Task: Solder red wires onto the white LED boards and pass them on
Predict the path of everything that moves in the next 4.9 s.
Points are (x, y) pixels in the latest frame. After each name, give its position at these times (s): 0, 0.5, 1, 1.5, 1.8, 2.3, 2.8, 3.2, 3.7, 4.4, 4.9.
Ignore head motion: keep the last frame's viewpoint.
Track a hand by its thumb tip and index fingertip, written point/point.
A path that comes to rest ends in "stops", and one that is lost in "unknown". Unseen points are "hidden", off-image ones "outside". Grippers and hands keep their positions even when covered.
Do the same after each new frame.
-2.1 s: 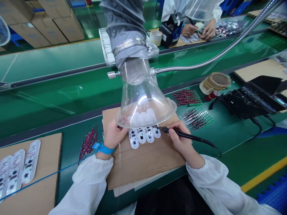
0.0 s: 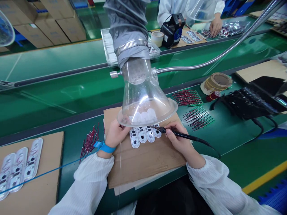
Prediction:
black soldering iron: (173, 132) (174, 132) (176, 130) (176, 130) (177, 129) (181, 130) (176, 133) (170, 132) stops
left hand: (132, 122)/(130, 121) (132, 122)/(131, 121) (132, 121)/(131, 122) (133, 122)/(132, 121) (133, 122)/(132, 122) (132, 121)/(130, 123) (125, 120)/(119, 125) (121, 120)/(118, 123) (125, 122)/(119, 127) stops
right hand: (165, 129)/(164, 129) (165, 129)/(165, 129) (170, 126)/(169, 126) (170, 126)/(169, 126) (171, 125)/(170, 126) (177, 124)/(174, 126) (169, 129)/(169, 128) (163, 127)/(161, 129) (159, 128)/(159, 129) (164, 127)/(163, 129) (165, 127)/(163, 129)

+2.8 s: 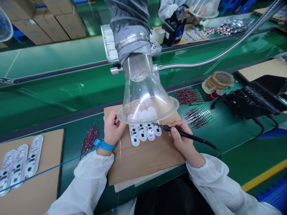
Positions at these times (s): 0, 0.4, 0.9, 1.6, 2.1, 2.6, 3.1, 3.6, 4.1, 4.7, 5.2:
black soldering iron: (177, 131) (171, 130) (168, 131) (171, 131) (170, 130) (166, 131) (165, 132) (168, 134) (165, 134) stops
right hand: (170, 127)/(169, 127) (163, 125)/(161, 127) (159, 127)/(159, 127) (165, 125)/(163, 127) (165, 125)/(163, 127) (157, 127)/(157, 128) (156, 128)/(156, 128) (160, 128)/(158, 129) (157, 130)/(156, 131) (158, 129)/(156, 129) (159, 127)/(157, 129)

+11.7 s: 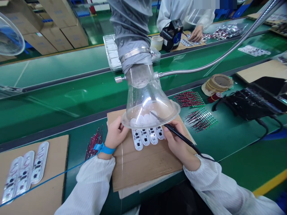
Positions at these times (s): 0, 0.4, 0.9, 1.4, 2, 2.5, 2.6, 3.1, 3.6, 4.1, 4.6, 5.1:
black soldering iron: (174, 131) (173, 130) (173, 130) (173, 130) (174, 130) (177, 130) (176, 131) (178, 128) (174, 131) (175, 129) (183, 131) (185, 131)
thin silver solder wire: (122, 146) (121, 146) (122, 146) (122, 146) (122, 145) (118, 142) (116, 144) (119, 147) (119, 146) (121, 145) (127, 149) (126, 151)
left hand: (128, 123)/(124, 128) (128, 123)/(125, 128) (128, 123)/(127, 126) (129, 124)/(127, 126) (129, 124)/(128, 126) (126, 119)/(126, 118) (129, 122)/(128, 121) (130, 125)/(130, 123) (126, 125)/(123, 125) (127, 123)/(124, 124) (136, 127)/(134, 129) (134, 125)/(133, 123)
right hand: (164, 128)/(164, 124) (164, 127)/(164, 123) (164, 127)/(164, 124) (163, 128)/(163, 124) (165, 127)/(166, 123) (167, 127)/(167, 120) (165, 127)/(166, 121) (169, 126)/(171, 124) (166, 127)/(166, 128) (167, 126)/(166, 125) (177, 128)/(177, 128) (178, 126)/(178, 127)

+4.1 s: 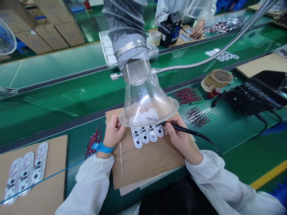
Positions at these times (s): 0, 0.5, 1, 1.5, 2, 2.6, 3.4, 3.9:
black soldering iron: (174, 126) (182, 128) (184, 128) (185, 128) (184, 131) (183, 129) (184, 131) (185, 129)
thin silver solder wire: (120, 144) (127, 148) (126, 149) (125, 150) (126, 152) (74, 178) (99, 147) hidden
white oval LED board: (39, 163) (39, 163) (39, 163) (39, 163) (39, 163) (40, 157) (94, 132) (136, 127)
left hand: (126, 121)/(123, 123) (135, 125)/(134, 127) (133, 123)/(132, 121) (135, 127)/(132, 128) (136, 132)/(135, 133) (50, 154)/(46, 157) (95, 136)/(90, 141) (125, 126)/(124, 127)
right hand: (166, 123)/(166, 122) (177, 125)/(176, 125) (178, 123)/(177, 124) (179, 122)/(178, 125) (181, 124)/(179, 130) (179, 125)/(178, 128) (179, 126)/(176, 130) (180, 122)/(178, 128)

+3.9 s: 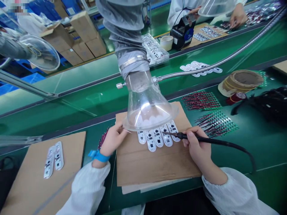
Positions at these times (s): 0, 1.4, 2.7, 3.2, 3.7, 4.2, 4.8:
black soldering iron: (192, 137) (173, 135) (168, 136) (168, 136) (167, 137) (171, 150) (172, 154)
thin silver solder wire: hidden (120, 144) (120, 146) (120, 146) (121, 146) (121, 151) (122, 153)
left hand: (131, 129)/(130, 129) (129, 125)/(125, 126) (128, 126)/(125, 128) (128, 126)/(125, 128) (130, 126)/(125, 129) (133, 133)/(129, 134) (135, 136)/(132, 137)
right hand: (187, 130)/(184, 135) (158, 129)/(160, 134) (156, 131)/(156, 133) (154, 131)/(153, 131) (152, 132)/(152, 132) (161, 143)/(162, 143) (163, 147)/(164, 150)

